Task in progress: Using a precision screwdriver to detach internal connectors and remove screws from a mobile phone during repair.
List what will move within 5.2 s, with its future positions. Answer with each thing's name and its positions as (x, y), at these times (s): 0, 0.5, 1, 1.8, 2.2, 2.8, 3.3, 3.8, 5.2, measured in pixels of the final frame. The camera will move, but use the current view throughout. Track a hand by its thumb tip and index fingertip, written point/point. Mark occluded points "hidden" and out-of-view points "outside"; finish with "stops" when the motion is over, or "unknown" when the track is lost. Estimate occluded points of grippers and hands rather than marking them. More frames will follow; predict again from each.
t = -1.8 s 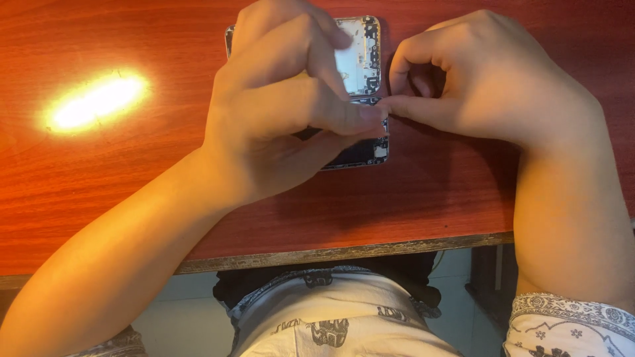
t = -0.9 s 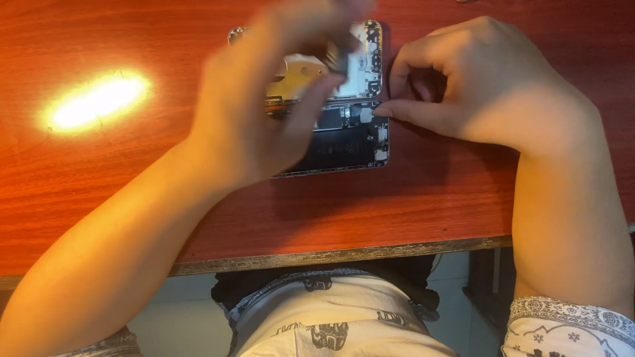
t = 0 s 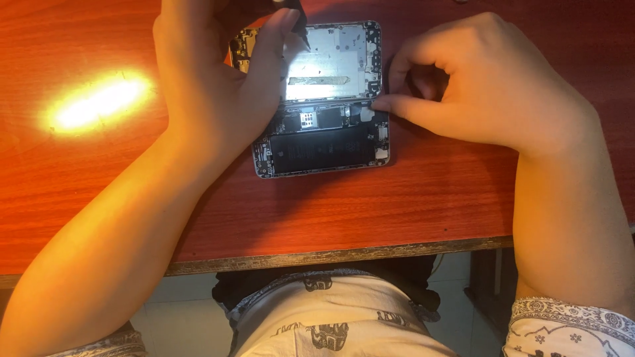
metal precision screwdriver: (294, 16) (293, 5) (314, 9) (339, 41) (333, 39) (336, 44) (369, 100) (389, 140) hidden
left hand: (286, 11)/outside outside (303, 2)/outside (343, 55)/outside (338, 53)/(305, 0) (345, 57)/(312, 1) (376, 113)/(377, 58) (396, 147)/(417, 116) (414, 159)/(443, 190)
right hand: (381, 109)/(410, 103) (403, 47)/(403, 46) (388, 56)/(391, 53) (363, 81)/(376, 79) (362, 79)/(374, 74) (356, 88)/(370, 81) (391, 100)/(415, 100) (387, 120)/(425, 104) (413, 117)/(417, 104)

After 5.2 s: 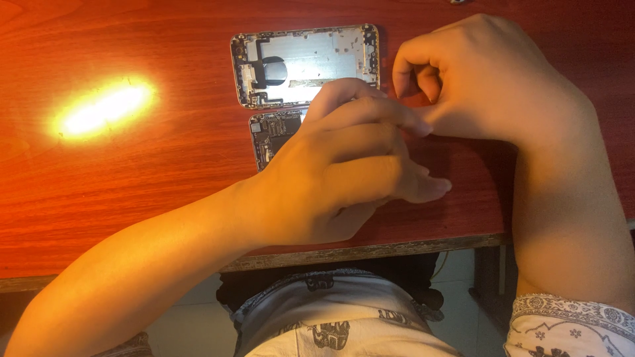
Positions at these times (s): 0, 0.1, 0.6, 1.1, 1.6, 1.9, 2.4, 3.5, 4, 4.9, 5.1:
metal precision screwdriver: hidden hidden hidden (288, 18) (303, 22) (328, 48) (339, 60) (320, 44) (358, 85) (371, 117) (376, 127)
left hand: (408, 158)/(436, 188) (398, 153)/(435, 186) (403, 167)/(450, 187) (294, 13)/(279, 28) (319, 40)/(294, 5) (345, 69)/(313, 10) (349, 77)/(334, 13) (339, 67)/outside (373, 104)/(366, 33) (376, 137)/(387, 76) (377, 149)/(393, 89)
right hand: (411, 116)/(415, 104) (397, 112)/(414, 103) (409, 118)/(412, 101) (382, 112)/(410, 101) (364, 94)/(378, 79) (346, 99)/(354, 82) (342, 95)/(362, 91) (373, 96)/(392, 95) (384, 103)/(425, 104) (392, 110)/(429, 109) (400, 115)/(435, 109)

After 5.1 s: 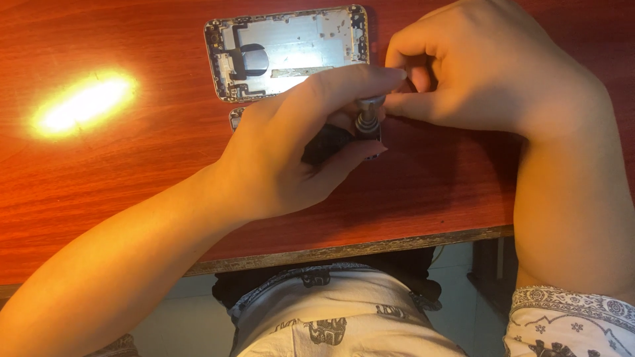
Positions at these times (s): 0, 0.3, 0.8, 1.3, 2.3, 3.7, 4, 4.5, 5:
metal precision screwdriver: (367, 119) (371, 122) (375, 129) (371, 135) (328, 72) (371, 119) (370, 116) (370, 115) (341, 85)
left hand: (369, 142)/(384, 77) (371, 142)/(393, 84) (378, 146)/(395, 98) (375, 143)/(392, 101) (347, 97)/(310, 17) (373, 146)/(388, 81) (370, 144)/(389, 78) (368, 144)/(386, 75) (341, 104)/(335, 31)
right hand: (393, 104)/(430, 97) (403, 104)/(427, 98) (386, 108)/(425, 99) (392, 103)/(410, 98) (360, 117)/(367, 118) (397, 103)/(421, 94) (400, 100)/(423, 94) (399, 99)/(425, 93) (380, 116)/(369, 118)

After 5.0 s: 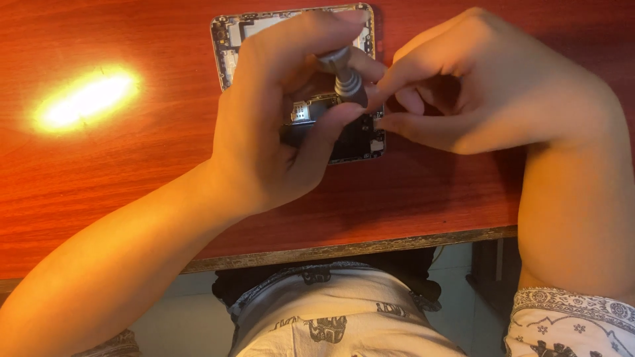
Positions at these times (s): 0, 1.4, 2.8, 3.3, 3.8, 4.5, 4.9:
metal precision screwdriver: (348, 84) (352, 84) (379, 120) hidden hidden hidden (343, 108)
left hand: (348, 103)/(343, 31) (359, 98)/(348, 26) (376, 142)/(404, 86) (420, 172)/(422, 191) (422, 167)/(427, 195) (420, 185)/(428, 190) (337, 83)/(322, 59)
right hand: (385, 117)/(374, 119) (378, 124)/(409, 128) (404, 105)/(437, 98) (402, 111)/(419, 103) (415, 108)/(413, 99) (398, 112)/(411, 99) (381, 111)/(415, 100)

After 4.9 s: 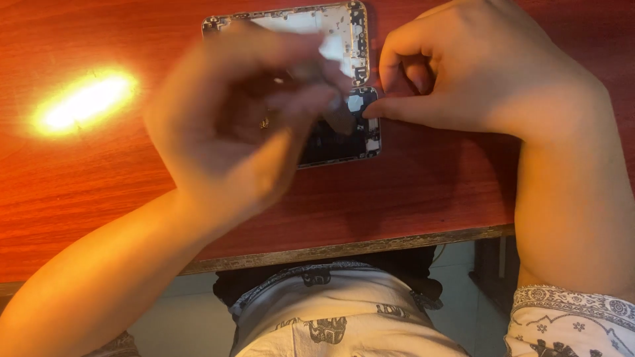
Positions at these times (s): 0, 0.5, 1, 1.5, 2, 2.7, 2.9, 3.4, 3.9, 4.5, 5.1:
metal precision screwdriver: (332, 107) (277, 33) (283, 37) (294, 48) (299, 48) (298, 29) (301, 31) (356, 85) (359, 83) (365, 93) hidden
left hand: (326, 83)/(308, 58) outside (275, 11)/(246, 7) (288, 33)/(259, 6) (292, 35)/outside (318, 54)/outside (325, 58)/outside (358, 110)/(364, 30) (367, 109)/(366, 29) (360, 113)/(381, 47) (374, 106)/(411, 142)
right hand: (377, 110)/(410, 97) (368, 87)/(395, 80) (339, 91)/(345, 71) (330, 94)/(340, 84) (329, 91)/(340, 90) (334, 110)/(340, 77) (358, 91)/(360, 66) (379, 99)/(406, 95) (382, 97)/(409, 93) (381, 96)/(407, 91) (398, 98)/(435, 92)

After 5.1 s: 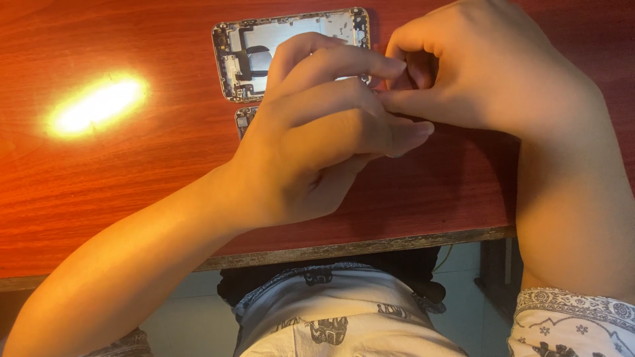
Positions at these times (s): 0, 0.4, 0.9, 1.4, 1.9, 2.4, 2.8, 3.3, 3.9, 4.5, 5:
metal precision screwdriver: hidden hidden hidden hidden hidden outside outside (291, 19) (289, 24) (279, 24) (269, 56)
left hand: (375, 105)/(410, 140) (396, 117)/(410, 149) (409, 127)/(410, 163) (418, 141)/(415, 174) (358, 105)/(415, 82) outside (290, 8)/outside (316, 41)/outside (318, 43)/outside (305, 46)/outside (293, 79)/(243, 0)
right hand: (400, 99)/(437, 94) (391, 98)/(418, 98) (384, 98)/(408, 97) (410, 98)/(410, 94) (394, 94)/(412, 95) (375, 108)/(408, 97) (350, 78)/(365, 62) (328, 78)/(347, 71) (328, 81)/(347, 75) (359, 89)/(375, 63) (367, 108)/(401, 101)

